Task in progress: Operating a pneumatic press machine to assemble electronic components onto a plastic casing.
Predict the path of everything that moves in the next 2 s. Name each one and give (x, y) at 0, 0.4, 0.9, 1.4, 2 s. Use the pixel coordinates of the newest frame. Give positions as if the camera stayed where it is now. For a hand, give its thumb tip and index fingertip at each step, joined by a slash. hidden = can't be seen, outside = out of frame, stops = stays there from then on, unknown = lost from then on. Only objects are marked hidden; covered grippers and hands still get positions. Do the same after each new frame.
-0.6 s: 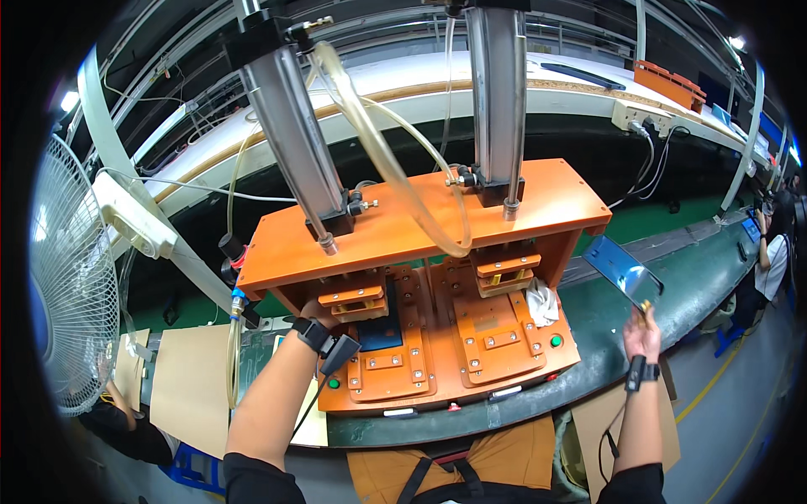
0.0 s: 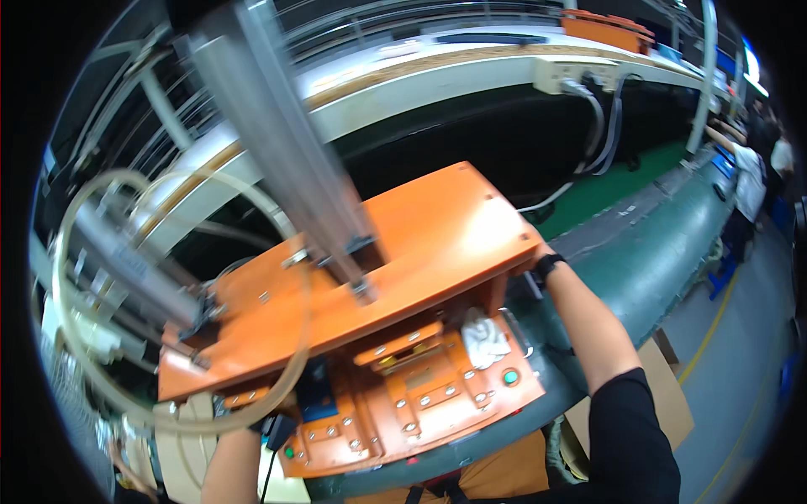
black plastic phone frame: hidden (536, 201) (584, 235) (430, 475) (320, 428)
left hand: (280, 401)/(280, 383) (259, 423)/(256, 405) (292, 451)/(272, 416) outside (323, 468)/(308, 424)
right hand: (497, 232)/(497, 232) (516, 221)/(531, 194) (606, 274)/(592, 264) outside/(420, 497) (432, 487)/(403, 467)

